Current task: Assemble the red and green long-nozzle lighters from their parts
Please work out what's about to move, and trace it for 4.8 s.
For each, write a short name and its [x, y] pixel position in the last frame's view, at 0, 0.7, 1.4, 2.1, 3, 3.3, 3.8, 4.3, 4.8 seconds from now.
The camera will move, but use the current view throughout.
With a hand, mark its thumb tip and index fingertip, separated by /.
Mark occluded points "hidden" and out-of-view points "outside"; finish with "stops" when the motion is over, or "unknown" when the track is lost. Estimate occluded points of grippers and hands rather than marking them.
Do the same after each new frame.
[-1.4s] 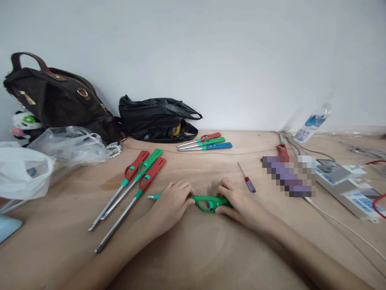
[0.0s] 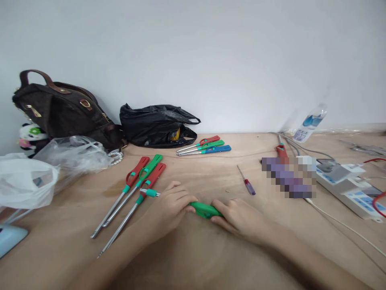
green long-nozzle lighter: [200, 209] [202, 210] [208, 200] [208, 201] [207, 205] [207, 208] [208, 202] [208, 207] [211, 201]
left hand: [195, 204]/[197, 207] [200, 211]/[204, 209] [171, 170]/[174, 171] [203, 198]/[200, 188] [206, 201]/[202, 197] [208, 206]/[202, 201] [183, 167]/[193, 179] [189, 164]/[181, 193] [200, 165]/[190, 189]
right hand: [212, 218]/[217, 214] [206, 215]/[213, 217] [212, 204]/[220, 210] [211, 206]/[218, 211] [210, 212]/[215, 217] [207, 213]/[215, 231] [210, 206]/[213, 219] [207, 209]/[212, 217] [211, 203]/[216, 210]

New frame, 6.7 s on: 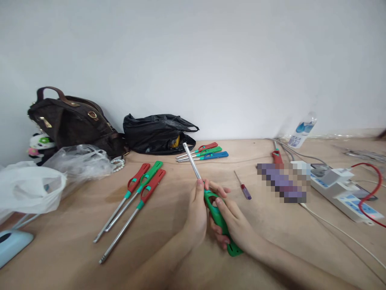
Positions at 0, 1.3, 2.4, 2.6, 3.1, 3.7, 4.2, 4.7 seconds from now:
green long-nozzle lighter: [210, 201] [196, 184] [187, 214] [187, 216] [185, 224] [182, 223] stops
left hand: [204, 176]/[209, 192] [162, 170]/[153, 160] [203, 211]/[208, 214] [202, 215]/[209, 216] [201, 224]/[209, 219] [198, 220]/[205, 216] [198, 221]/[204, 220] [198, 221]/[205, 221]
right hand: [212, 197]/[205, 200] [210, 199]/[221, 213] [234, 185]/[233, 190] [232, 194]/[226, 196] [222, 195]/[219, 199] [211, 202]/[215, 208] [213, 206]/[215, 209] [215, 208]/[215, 206]

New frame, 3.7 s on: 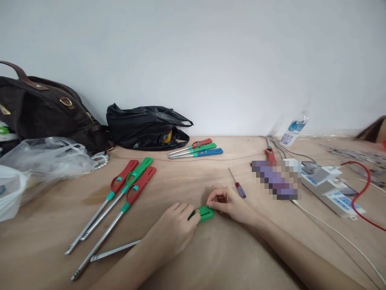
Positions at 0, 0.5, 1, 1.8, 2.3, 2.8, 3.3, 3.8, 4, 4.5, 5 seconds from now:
green long-nozzle lighter: [173, 227] [172, 226] [172, 226] [172, 226] [172, 225] [174, 226] [174, 226] [177, 233] [182, 239] stops
small purple-handled screwdriver: [238, 186] [238, 186] [238, 186] [237, 184] [233, 175] [225, 184] [222, 187] [220, 195] [221, 195] [225, 206] [231, 211]
left hand: [190, 223]/[198, 218] [190, 224]/[197, 222] [190, 224]/[198, 223] [192, 223]/[199, 223] [190, 224]/[199, 222] [193, 223]/[201, 223] [192, 224]/[201, 223] [194, 231]/[202, 228] [199, 239]/[209, 236] stops
right hand: [205, 203]/[209, 210] [207, 208]/[209, 211] [209, 209]/[208, 207] [237, 187]/[235, 176] [228, 177]/[227, 173] [224, 180]/[222, 185] [222, 182]/[220, 188] [217, 198]/[217, 203] [220, 196]/[213, 182] [227, 197]/[221, 196] [226, 202]/[235, 211]

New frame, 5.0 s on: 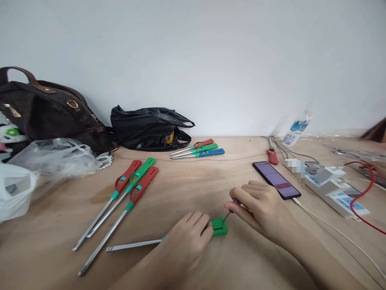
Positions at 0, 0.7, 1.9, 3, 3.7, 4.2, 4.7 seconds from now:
right hand: [227, 201]/[237, 210] [228, 201]/[233, 203] [232, 207]/[231, 212] [232, 204]/[233, 215] [226, 200]/[236, 203] [223, 204]/[235, 205] [239, 199]/[235, 209]

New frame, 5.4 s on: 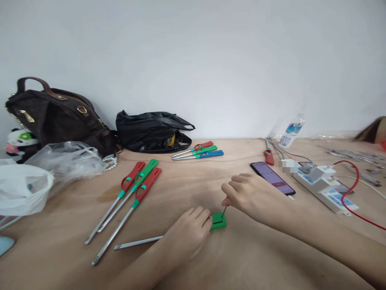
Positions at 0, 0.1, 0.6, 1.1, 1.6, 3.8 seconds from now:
green long-nozzle lighter: [185, 230] [185, 231] [185, 230] [185, 230] [193, 244] hidden
small purple-handled screwdriver: [227, 201] [228, 202] [227, 203] [233, 203] [231, 202] [232, 179]
right hand: [224, 196]/[231, 200] [221, 195]/[230, 198] [229, 197]/[231, 203] [232, 193]/[243, 199] [231, 198]/[238, 204] [232, 173]/[234, 183]

